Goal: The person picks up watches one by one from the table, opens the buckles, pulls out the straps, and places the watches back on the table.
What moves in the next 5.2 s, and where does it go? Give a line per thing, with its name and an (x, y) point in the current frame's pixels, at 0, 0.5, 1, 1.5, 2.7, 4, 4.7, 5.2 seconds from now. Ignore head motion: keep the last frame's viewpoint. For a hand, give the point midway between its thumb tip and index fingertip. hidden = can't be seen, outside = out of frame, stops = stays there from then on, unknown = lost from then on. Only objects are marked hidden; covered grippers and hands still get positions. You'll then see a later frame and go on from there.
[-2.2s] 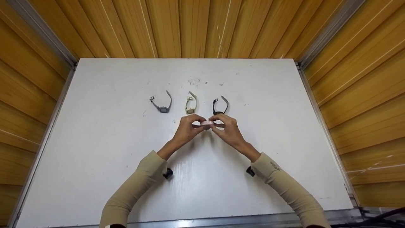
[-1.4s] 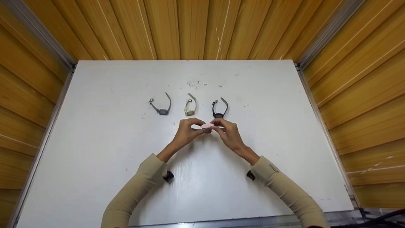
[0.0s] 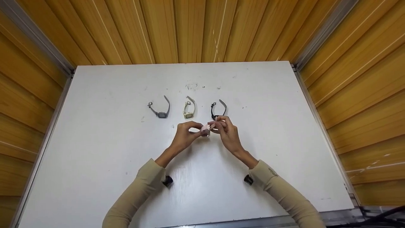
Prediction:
left hand: (208, 131) (208, 130) (213, 127) (213, 125) (210, 126) (212, 127) (215, 127) (211, 123)

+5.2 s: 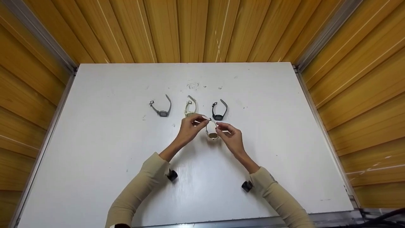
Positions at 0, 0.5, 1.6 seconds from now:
pink-strap wristwatch: (213, 132) (214, 130) (219, 127)
right hand: (220, 129) (222, 127) (232, 119)

